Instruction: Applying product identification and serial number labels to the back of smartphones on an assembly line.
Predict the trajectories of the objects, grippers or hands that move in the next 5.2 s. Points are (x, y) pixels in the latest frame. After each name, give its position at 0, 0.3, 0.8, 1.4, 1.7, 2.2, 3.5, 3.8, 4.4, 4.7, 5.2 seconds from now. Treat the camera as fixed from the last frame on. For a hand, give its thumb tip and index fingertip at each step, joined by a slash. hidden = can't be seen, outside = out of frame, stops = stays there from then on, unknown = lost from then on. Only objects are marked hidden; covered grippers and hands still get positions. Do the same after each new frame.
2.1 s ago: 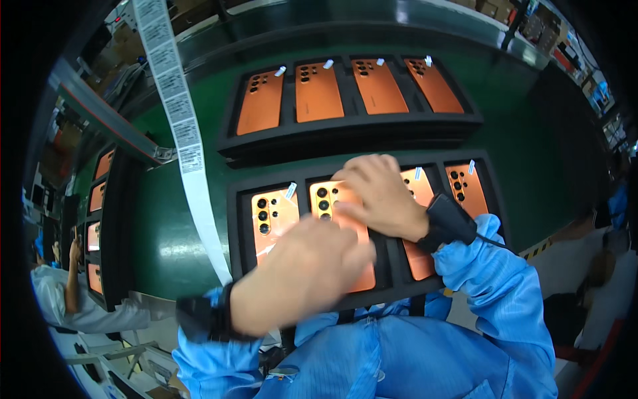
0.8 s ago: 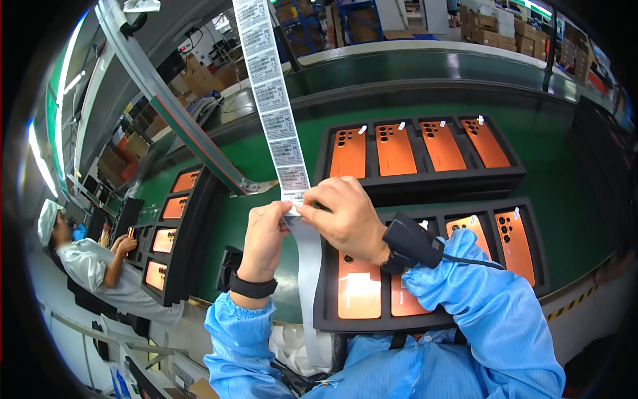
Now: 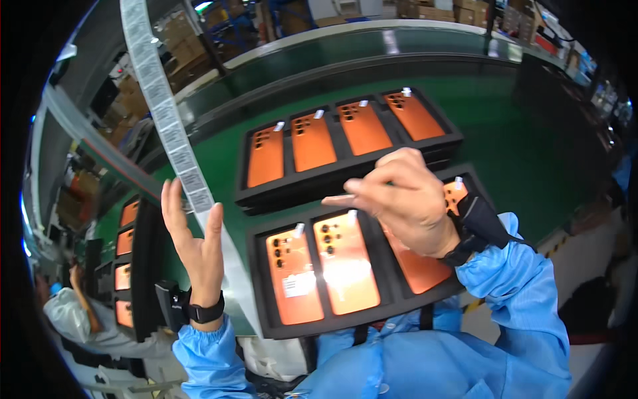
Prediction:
printed serial number label: (339, 200) (442, 184) (443, 178) (443, 168) (442, 168) (437, 178) (424, 256) stops
orange smartphone: (417, 257) (417, 257) (417, 257) (410, 254) (410, 247) (421, 243) stops
clear protective film with pull tab: (417, 257) (417, 257) (417, 257) (406, 254) (406, 246) (414, 248) (433, 315) stops
left hand: (222, 205)/(197, 185) (404, 216)/(407, 207) (412, 208)/(407, 201) (404, 209)/(393, 211) (394, 203)/(398, 198) (415, 207)/(414, 200) (463, 347)/(471, 331) (460, 348)/(469, 332) (460, 348)/(471, 331) (458, 346)/(469, 331) (461, 342)/(473, 325)
right hand: (350, 213)/(342, 192) (451, 184)/(455, 174) (448, 182)/(451, 174) (451, 173)/(454, 167) (450, 173)/(452, 166) (446, 179)/(447, 172) (421, 254)/(425, 249) (420, 254)/(423, 249) (419, 254)/(422, 250) (420, 255)/(423, 250) (408, 250)/(394, 199)

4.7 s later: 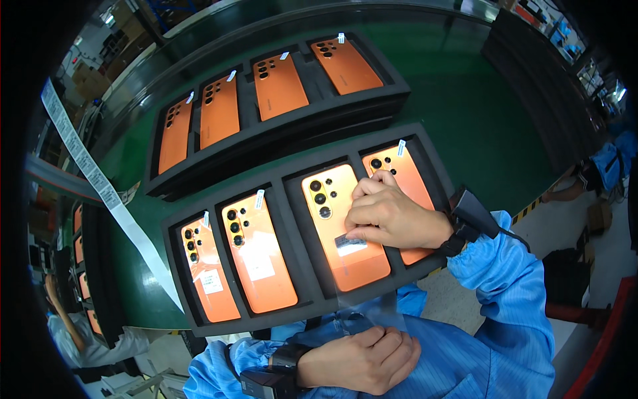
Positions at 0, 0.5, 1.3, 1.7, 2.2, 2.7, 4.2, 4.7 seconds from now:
long white label backing strip: (106, 191) (106, 191) (106, 191) (107, 180) (89, 194) (73, 171) (95, 175) (95, 175)
printed serial number label: (111, 198) (111, 198) (111, 198) (111, 203) (90, 219) (88, 260) (419, 168) (398, 222)
clear protective film with pull tab: (369, 311) (365, 309) (341, 227) stops
clear protective film with pull tab: (409, 190) (409, 190) (409, 190) (409, 190) (409, 190) (409, 190) (404, 200) (427, 273)
left hand: (395, 354)/(409, 339) (398, 352)/(413, 335) (124, 150)/(61, 179) (113, 186)/(129, 187) (100, 212)/(113, 207) (84, 204)/(82, 194) (404, 240)/(402, 228) (452, 339)/(446, 334)
right hand: (350, 238)/(355, 230) (338, 230)/(314, 169) (283, 98)/(276, 91) (134, 198)/(120, 176) (114, 223)/(100, 217) (130, 240)/(102, 237) (436, 166)/(435, 159) (404, 210)/(408, 208)

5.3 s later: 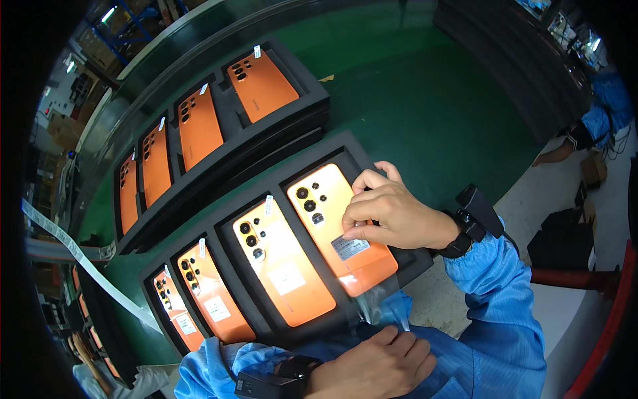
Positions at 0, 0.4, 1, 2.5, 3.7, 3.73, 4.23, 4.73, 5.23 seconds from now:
printed serial number label: (350, 246) (350, 247) (350, 246) (355, 222) hidden hidden hidden hidden hidden
clear protective film with pull tab: (377, 299) hidden hidden (350, 211) hidden hidden hidden hidden hidden
black foam tray of four orange phones: (228, 112) (228, 112) (228, 112) (228, 112) (291, 233) (292, 234) (277, 257) (223, 312) (223, 312)
right hand: (348, 236)/(354, 231) (348, 236)/(354, 231) (349, 236)/(355, 232) (328, 70)/(336, 56) (433, 211)/(430, 173) (432, 212)/(428, 176) (433, 209)/(429, 174) (214, 126)/(200, 98) (77, 272)/(68, 269)

